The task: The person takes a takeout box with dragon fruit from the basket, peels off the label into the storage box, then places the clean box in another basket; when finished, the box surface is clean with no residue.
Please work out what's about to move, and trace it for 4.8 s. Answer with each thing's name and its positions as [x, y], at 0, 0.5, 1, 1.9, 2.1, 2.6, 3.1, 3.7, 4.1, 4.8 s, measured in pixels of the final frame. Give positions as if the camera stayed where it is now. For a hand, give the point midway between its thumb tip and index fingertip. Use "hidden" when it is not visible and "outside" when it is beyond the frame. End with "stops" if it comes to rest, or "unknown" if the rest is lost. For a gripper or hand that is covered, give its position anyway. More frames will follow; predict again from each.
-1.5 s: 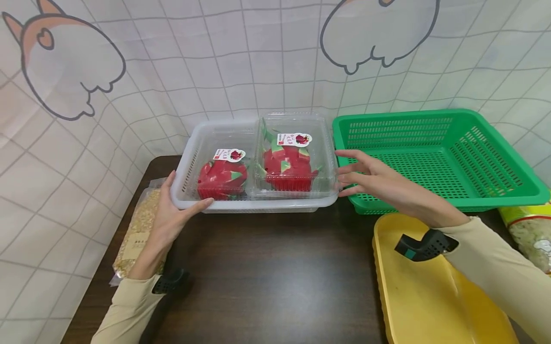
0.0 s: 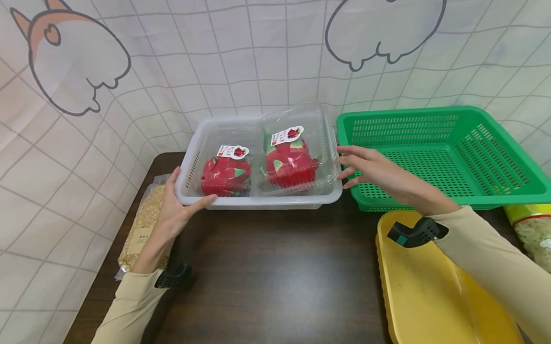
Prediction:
clear plastic takeout box with dragon fruit: [296, 153] [296, 152] [294, 147] [296, 148] [301, 148] [322, 139] [321, 186] [312, 254] [309, 262] [305, 274]
white dragon fruit sticker label: [288, 136] [287, 135] [282, 130] [286, 129] [290, 127] [314, 113] [309, 152] [303, 242] [297, 252] [292, 261]
left hand: [198, 180] [198, 180] [198, 180] [198, 180] [199, 181] [199, 180] [198, 181] [184, 175] [232, 203] [253, 217]
right hand: [332, 155] [325, 150] [317, 141] [325, 136] [330, 135] [365, 126] [379, 150] [366, 199] [358, 208] [348, 212]

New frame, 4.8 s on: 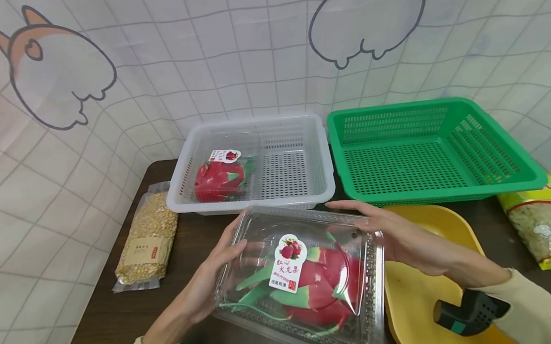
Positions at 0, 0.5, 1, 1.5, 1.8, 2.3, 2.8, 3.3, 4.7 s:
clear plastic takeout box with dragon fruit: [301, 275] [294, 276] [295, 271] [297, 260] [295, 257] [295, 254] stops
white dragon fruit sticker label: [288, 263] [282, 261] [286, 255] [290, 246] [290, 244] stops
left hand: [246, 220] [240, 225] [243, 225] [244, 223] [245, 221] [246, 221] [245, 222] [242, 230] [269, 245]
right hand: [341, 210] [348, 227] [338, 231] [335, 220] [334, 218] [333, 214] stops

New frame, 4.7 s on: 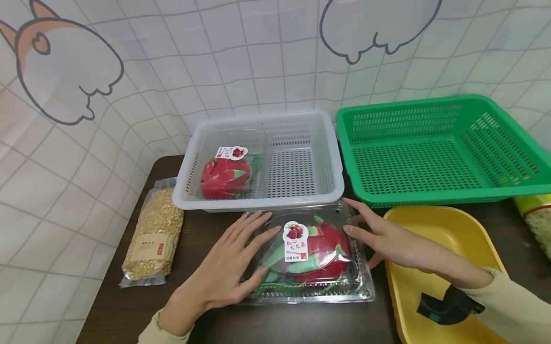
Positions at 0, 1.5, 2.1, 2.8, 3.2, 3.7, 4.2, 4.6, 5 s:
white dragon fruit sticker label: [295, 241] [295, 241] [295, 242] [295, 245] [295, 249] [300, 259] [369, 249] [416, 246] [419, 274]
right hand: [340, 213] [288, 217] [283, 213] [286, 230] [286, 237] [291, 249] [373, 235] [415, 233] [409, 260]

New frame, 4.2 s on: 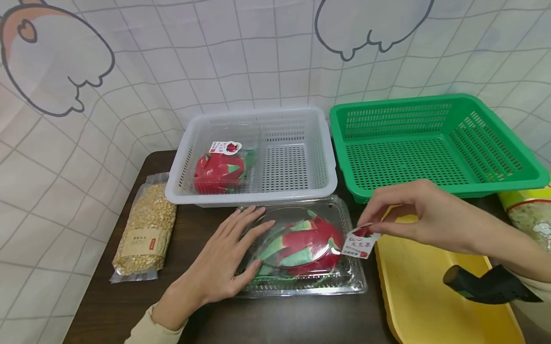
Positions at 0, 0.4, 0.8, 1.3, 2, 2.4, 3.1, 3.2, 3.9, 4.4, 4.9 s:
white dragon fruit sticker label: [360, 243] [405, 240] [408, 267] [401, 273] [398, 273] [398, 274] [398, 273] [398, 272] [398, 271] [401, 278] [401, 278]
right hand: [364, 229] [404, 227] [398, 254] [393, 259] [388, 259] [386, 259] [385, 259] [384, 258] [383, 251] [384, 242] [350, 233]

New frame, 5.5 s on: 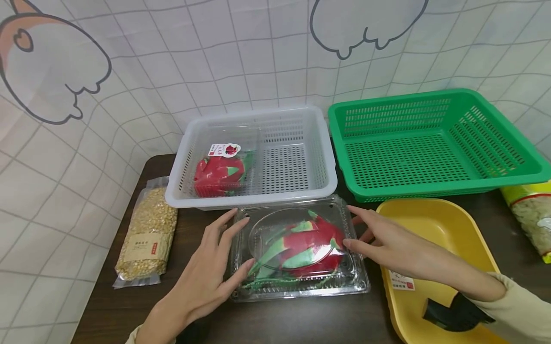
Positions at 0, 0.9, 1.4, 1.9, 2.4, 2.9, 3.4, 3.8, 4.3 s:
clear plastic takeout box with dragon fruit: [299, 248] [297, 248] [297, 253] [305, 263] [316, 258] [308, 215] [331, 219] [329, 233] [330, 254]
left hand: [252, 235] [245, 231] [245, 230] [248, 237] [248, 234] [237, 196] [259, 191] [258, 193] [270, 198]
right hand: [342, 223] [341, 224] [344, 228] [354, 235] [373, 221] [381, 187] [384, 170] [381, 192] [360, 215]

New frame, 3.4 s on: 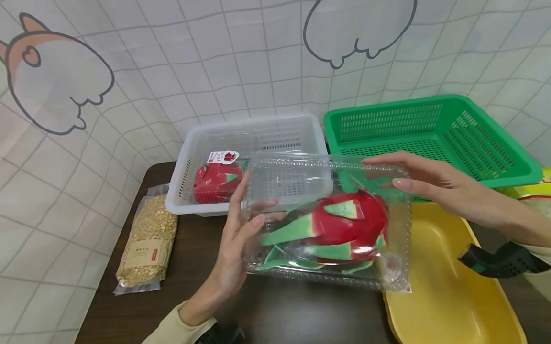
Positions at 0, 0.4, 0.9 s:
clear plastic takeout box with dragon fruit: [327, 222] [325, 235] [326, 255]
left hand: [256, 195] [256, 197] [268, 202]
right hand: [377, 173] [374, 194] [355, 217]

